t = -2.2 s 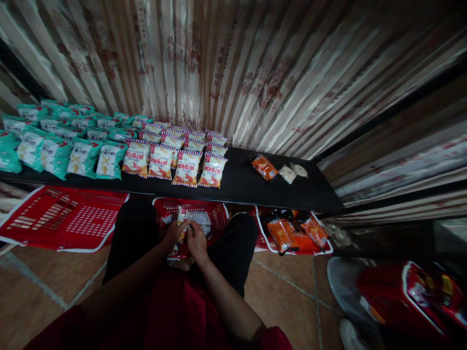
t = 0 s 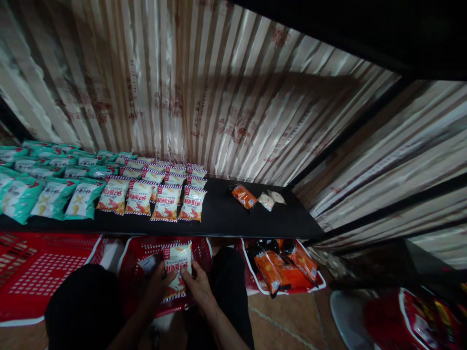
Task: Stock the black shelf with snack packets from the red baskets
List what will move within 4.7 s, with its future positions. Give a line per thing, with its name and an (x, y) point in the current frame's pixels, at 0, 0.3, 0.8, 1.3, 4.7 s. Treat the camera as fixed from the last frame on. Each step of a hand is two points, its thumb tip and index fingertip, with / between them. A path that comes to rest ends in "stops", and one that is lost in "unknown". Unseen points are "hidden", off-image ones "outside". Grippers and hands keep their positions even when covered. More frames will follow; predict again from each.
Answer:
white and orange snack packet with striped edges: (177, 269) (190, 263) (211, 246) (227, 209) (213, 177)
left hand: (179, 270)/(174, 265) (191, 264)/(185, 257) (207, 247)/(202, 238) (219, 218)/(213, 207) (223, 214)/(220, 207)
right hand: (183, 268)/(182, 263) (194, 264)/(193, 255) (215, 253)/(212, 244) (227, 217)/(225, 214) (220, 205)/(220, 200)

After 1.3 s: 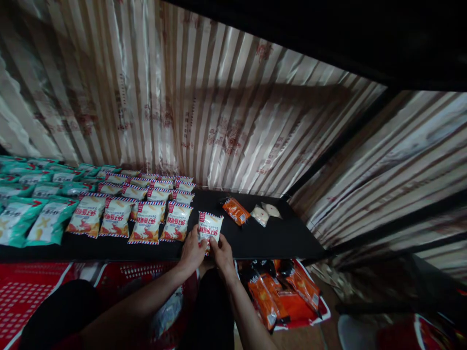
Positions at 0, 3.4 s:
white and orange snack packet with striped edges: (209, 230) (198, 192)
right hand: (212, 237)/(211, 233) (205, 224)/(206, 216)

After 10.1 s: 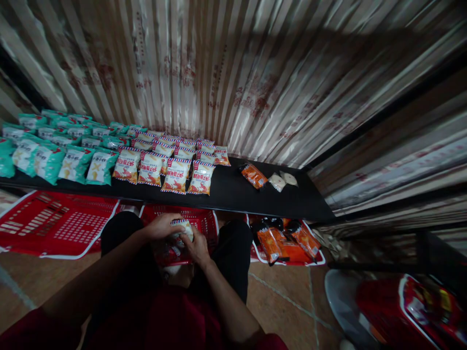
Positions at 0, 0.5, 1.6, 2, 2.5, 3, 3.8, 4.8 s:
white and orange snack packet with striped edges: (182, 232) (188, 229) (208, 214) (222, 205) (231, 190) (230, 174) (228, 162) (226, 162)
left hand: (184, 229)/(184, 224) (184, 221)/(185, 216) (205, 216)/(202, 212) (217, 206)/(214, 203) (224, 195)/(222, 189) (226, 186)/(223, 178) (228, 177)/(223, 168) (226, 180)/(223, 170)
right hand: (182, 235)/(184, 230) (190, 229)/(190, 224) (216, 212)/(208, 209) (227, 210)/(223, 207) (235, 194)/(233, 193) (232, 178)/(231, 178) (230, 167)/(228, 167) (229, 167)/(232, 164)

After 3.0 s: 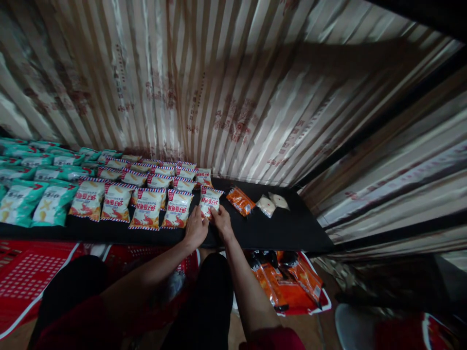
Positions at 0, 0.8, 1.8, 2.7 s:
white and orange snack packet with striped edges: (209, 202) (207, 188) (206, 188) (202, 192)
left hand: (204, 218)/(202, 206) (207, 205)/(202, 194) (205, 210)/(203, 197) (188, 256)/(198, 243)
right hand: (211, 208)/(211, 206) (209, 193)/(209, 192) (209, 194)/(213, 189) (202, 237)/(199, 229)

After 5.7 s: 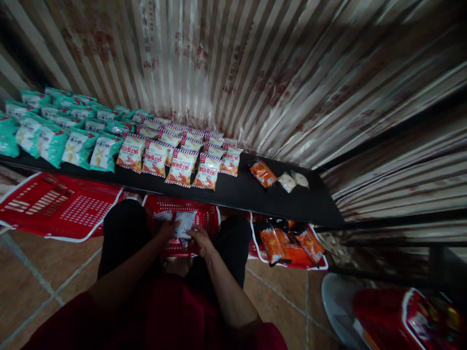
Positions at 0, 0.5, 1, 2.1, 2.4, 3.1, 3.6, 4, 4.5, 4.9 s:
white and orange snack packet with striped edges: (184, 226) (188, 228) (192, 225) (192, 228) (190, 232) (186, 235) (186, 230) (190, 226) (198, 222) (203, 219)
left hand: (183, 221)/(179, 227) (184, 224)/(182, 227) (192, 240)/(192, 225) (181, 241)/(192, 226) (180, 237)/(191, 226) (182, 229)/(190, 224) (188, 226)/(185, 225) (188, 219)/(188, 215) (196, 220)/(197, 213) (204, 212)/(202, 209)
right hand: (186, 228)/(190, 227) (190, 221)/(191, 228) (192, 222)/(194, 228) (195, 218)/(196, 224) (196, 221)/(207, 218) (189, 230)/(186, 222) (187, 230)/(188, 224) (195, 223)/(194, 221) (205, 219)/(200, 216) (215, 216)/(205, 214)

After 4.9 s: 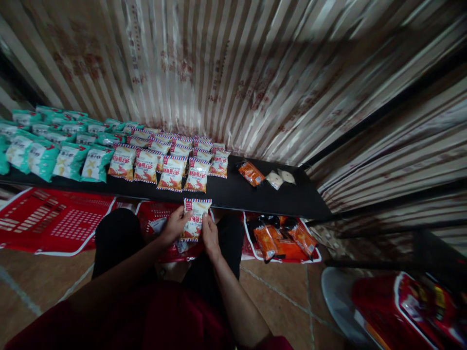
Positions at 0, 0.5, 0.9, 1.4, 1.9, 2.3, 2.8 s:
white and orange snack packet with striped edges: (195, 220) (212, 212) (222, 203) (228, 189) (227, 178) (226, 171) (223, 168)
left hand: (194, 212)/(193, 211) (211, 205)/(208, 205) (217, 202)/(216, 198) (217, 206)/(220, 193) (221, 199)/(222, 185) (221, 194)/(221, 181) (221, 192)/(220, 179)
right hand: (205, 215)/(197, 216) (216, 213)/(214, 210) (225, 204)/(224, 204) (230, 190)/(229, 191) (229, 180)/(227, 182) (228, 173)/(226, 175) (225, 169)/(226, 170)

